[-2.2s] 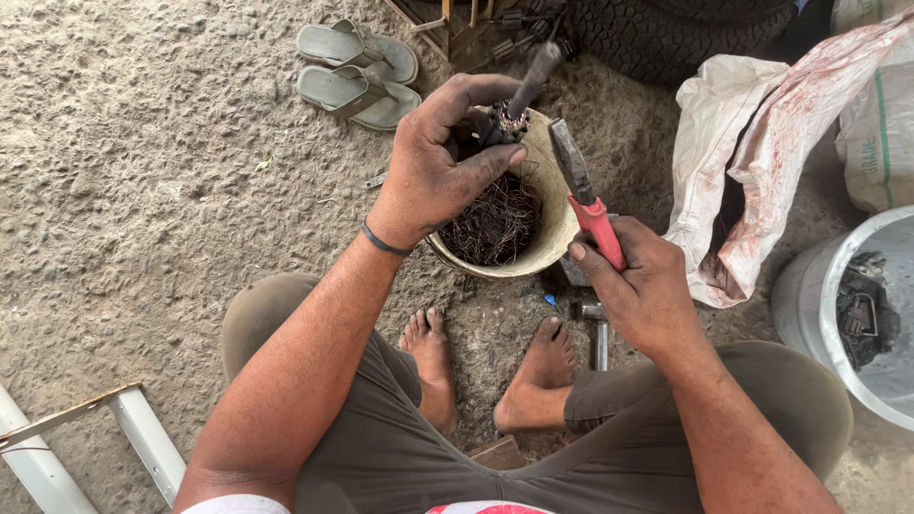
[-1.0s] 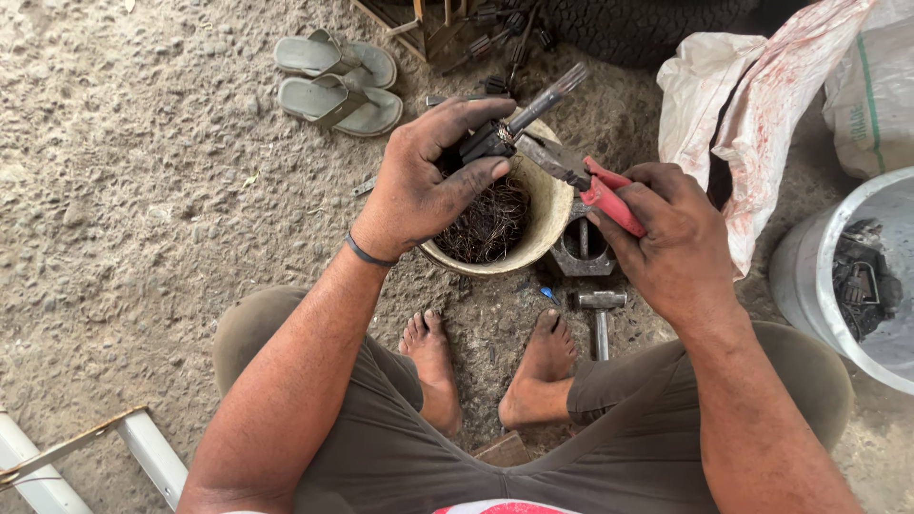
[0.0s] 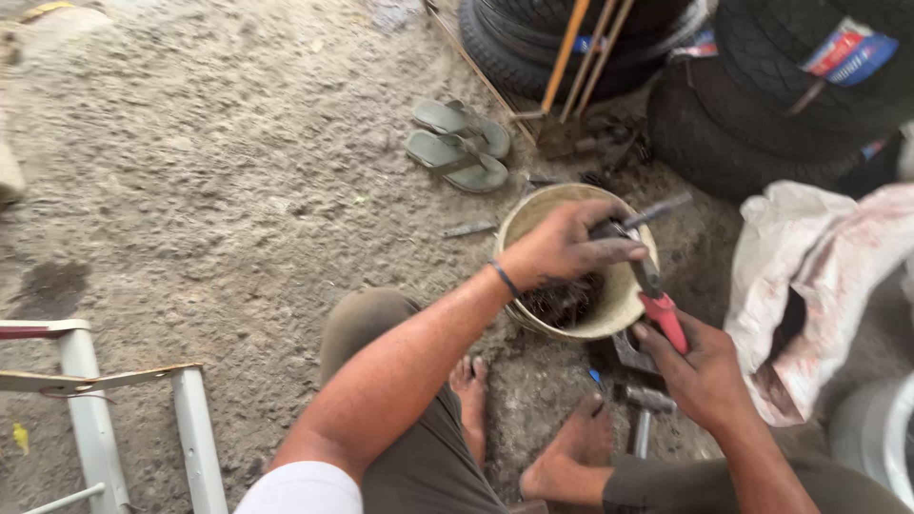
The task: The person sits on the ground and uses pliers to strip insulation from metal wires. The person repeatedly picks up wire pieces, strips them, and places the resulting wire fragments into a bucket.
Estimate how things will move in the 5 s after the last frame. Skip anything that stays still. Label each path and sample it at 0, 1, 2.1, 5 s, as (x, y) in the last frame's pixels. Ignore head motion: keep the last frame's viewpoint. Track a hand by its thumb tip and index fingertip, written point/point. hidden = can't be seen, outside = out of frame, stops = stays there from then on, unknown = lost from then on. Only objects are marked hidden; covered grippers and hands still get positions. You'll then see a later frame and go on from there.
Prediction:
dark motor armature with metal shaft: (611, 230) (577, 188) (585, 211) (524, 195)
red-handled pliers: (656, 301) (630, 293) (714, 285) (555, 371)
left hand: (640, 252)/(635, 228) (568, 154)/(601, 171) (602, 188)/(601, 196) (543, 173)/(542, 183)
right hand: (637, 329)/(637, 311) (621, 324)/(611, 324) (698, 308)/(683, 313) outside

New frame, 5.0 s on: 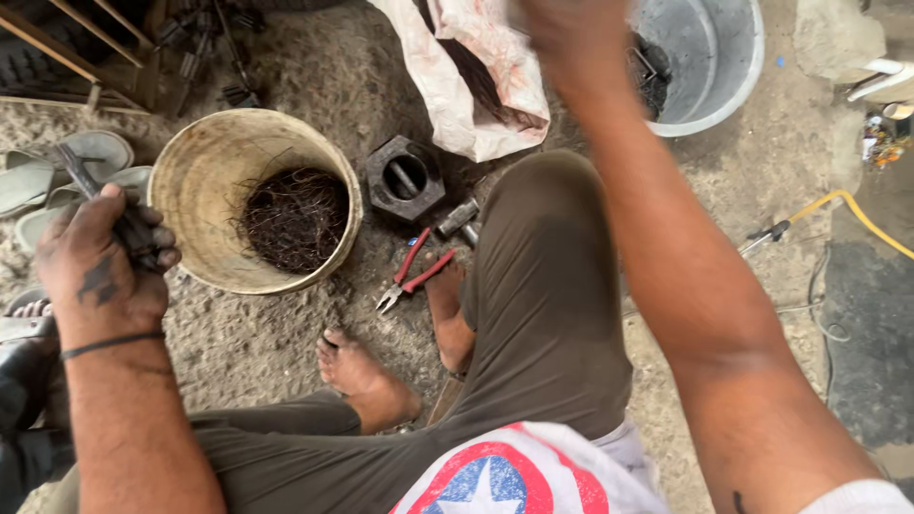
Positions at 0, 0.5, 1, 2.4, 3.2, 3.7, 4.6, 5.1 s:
dark motor armature with metal shaft: (126, 226) (132, 205) (168, 189) (167, 190) (104, 185) (68, 174) (146, 196) (164, 205)
red-handled pliers: (407, 278) (407, 278) (407, 278) (410, 290) (427, 284) (388, 266) (321, 177) (322, 182)
coiled cream cord bundle: hidden (641, 76) (577, 81) stops
left hand: (111, 188)/(127, 196) (86, 166)/(137, 170) (124, 167)/(157, 163) (132, 186)/(130, 183) (73, 169)/(73, 137) (52, 186)/(3, 123) (201, 206)/(119, 151) (215, 219)/(153, 160)
right hand: outside (665, 51)/(660, 72) (440, 207)/(450, 181) (397, 291)/(395, 286) (410, 295)/(427, 287) (386, 281)/(377, 260) (318, 221)/(332, 203) (322, 227)/(328, 200)

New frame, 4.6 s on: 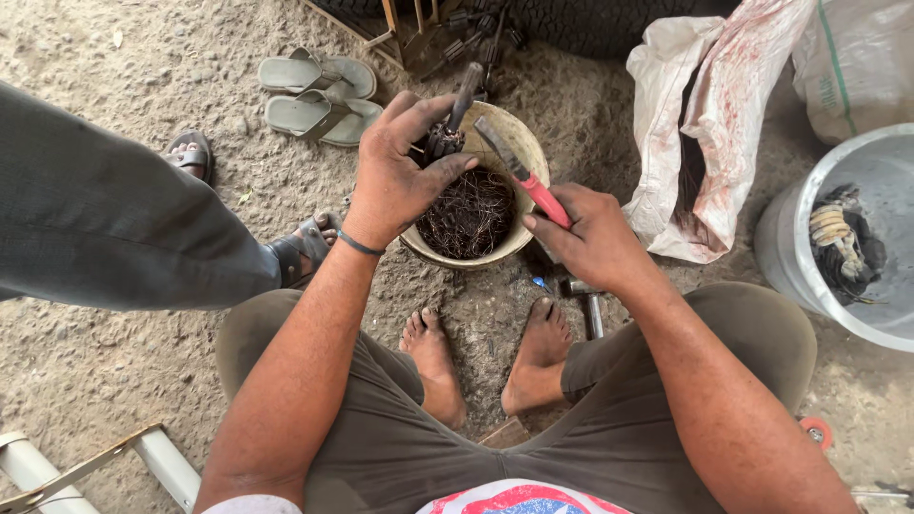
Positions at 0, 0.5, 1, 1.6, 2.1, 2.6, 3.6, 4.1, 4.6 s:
dark motor armature with metal shaft: (446, 138) (448, 151) (427, 131) (431, 118) (423, 104) (391, 93) (438, 118) (352, 68) (379, 101)
red-handled pliers: (530, 184) (527, 189) (498, 187) (488, 178) (489, 171) (524, 189) (612, 139) (622, 129) (627, 149)
thin copper wire strand: hidden hidden hidden hidden hidden hidden (541, 62) (507, 41) (523, 38)
left hand: (473, 166)/(456, 98) (471, 179)/(470, 116) (457, 149)/(452, 106) (450, 120)/(439, 94) (436, 117)/(424, 90) (362, 67)/(370, 53) (430, 118)/(434, 82) (329, 73)/(326, 38) (369, 88)/(361, 34)
right hand: (533, 221)/(545, 212) (532, 228)/(543, 208) (497, 228)/(512, 227) (485, 220)/(493, 215) (485, 215)/(492, 210) (511, 222)/(526, 227) (586, 172)/(584, 183) (601, 169)/(603, 184) (615, 192)/(624, 196)

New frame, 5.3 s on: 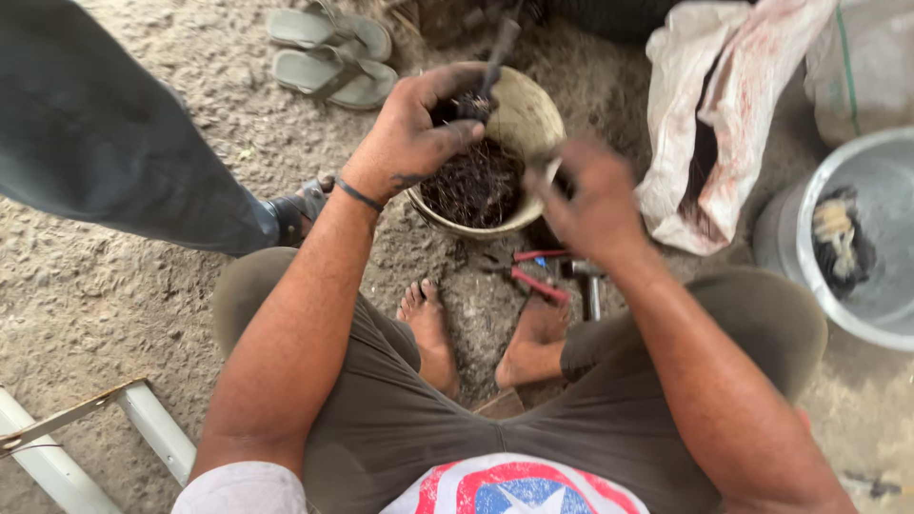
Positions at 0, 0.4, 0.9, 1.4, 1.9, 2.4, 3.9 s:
dark motor armature with metal shaft: (473, 109) (477, 138) (463, 133) (435, 153) (381, 91) (357, 87) (432, 94)
thin copper wire strand: (531, 92) (520, 144) (562, 153) (553, 133) (541, 108) (535, 105) (488, 143)
left hand: (479, 131)/(486, 71) (496, 161)/(488, 112) (442, 101)/(450, 87) (431, 165)/(445, 138) (386, 82)/(380, 60) (324, 63)/(332, 53) (408, 87)/(429, 35)
right hand: (531, 192)/(534, 172) (543, 154)/(548, 145) (587, 163)/(601, 147) (609, 120)/(611, 123) (599, 111)/(594, 112) (624, 122)/(627, 124) (496, 151)/(503, 140)

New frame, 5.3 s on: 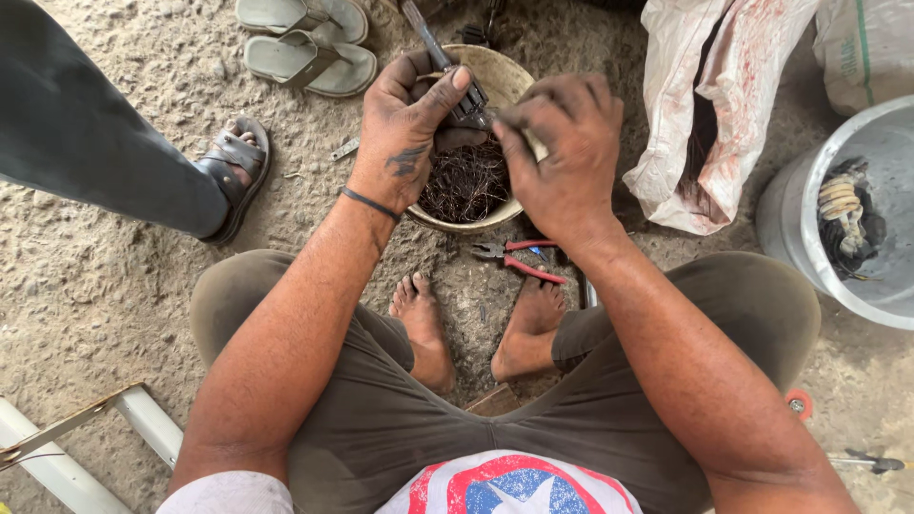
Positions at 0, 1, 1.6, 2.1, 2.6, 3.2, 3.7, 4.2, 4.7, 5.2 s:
dark motor armature with metal shaft: (464, 97) (485, 144) (491, 115) (447, 89) (479, 129) (518, 175) (455, 107) (506, 140) (494, 125) (480, 112)
thin copper wire strand: (496, 123) (534, 101) (543, 108) (550, 113) (529, 105) (509, 140) (495, 164) (565, 104) (580, 108) (596, 113)
left hand: (457, 75)/(455, 61) (501, 170)/(510, 112) (488, 140)/(504, 66) (424, 62)/(438, 32) (498, 145)/(500, 105) (521, 163)/(538, 131) (463, 78)/(459, 67) (519, 149)/(519, 115) (493, 122)/(495, 78) (482, 78)/(493, 62)
right hand: (499, 127)/(512, 129) (571, 85)/(576, 92) (579, 81)/(590, 81) (536, 121)/(545, 114) (553, 96)/(557, 95) (589, 99)/(592, 98) (515, 158)/(525, 138) (587, 98)/(592, 101) (527, 151)/(518, 149) (531, 152)/(540, 141)

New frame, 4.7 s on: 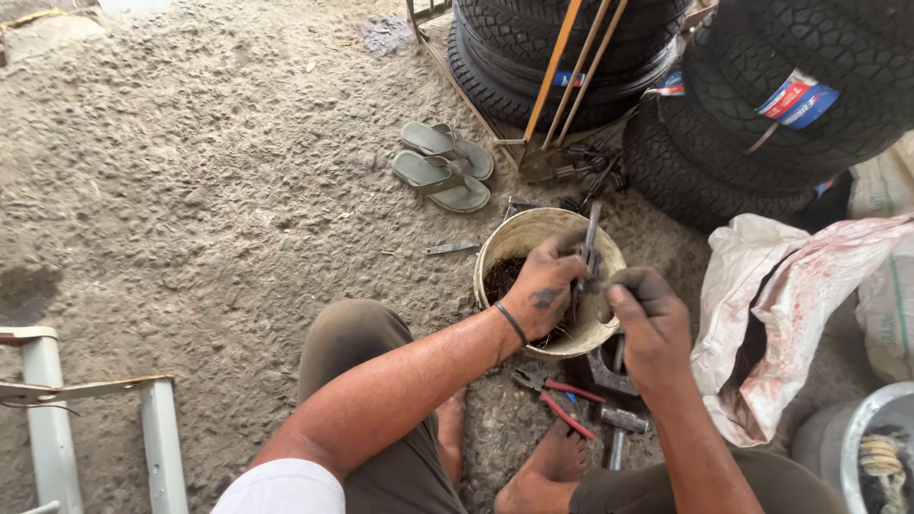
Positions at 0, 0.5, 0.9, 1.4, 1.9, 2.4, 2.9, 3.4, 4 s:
dark motor armature with metal shaft: (586, 267) (577, 255) (598, 269) (579, 243) (561, 230) (565, 224) (573, 249) (580, 249) (570, 243)
thin copper wire strand: (660, 277) (671, 284) (681, 290) hidden hidden hidden hidden hidden hidden
left hand: (588, 265)/(594, 235) (589, 232)/(596, 224) (613, 268)/(631, 248) (583, 266)/(594, 225) (565, 239)/(573, 208) (561, 224)/(573, 187) (581, 238)/(590, 208) (594, 264)/(596, 204) (578, 233)/(574, 199)
right hand: (616, 294)/(609, 290) (611, 297)/(618, 290) (679, 273)/(678, 265) (634, 259)/(637, 263) (677, 250)/(673, 263) (577, 272)/(578, 264) (578, 274)/(589, 277) (582, 284)/(580, 275) (588, 278)/(585, 268)

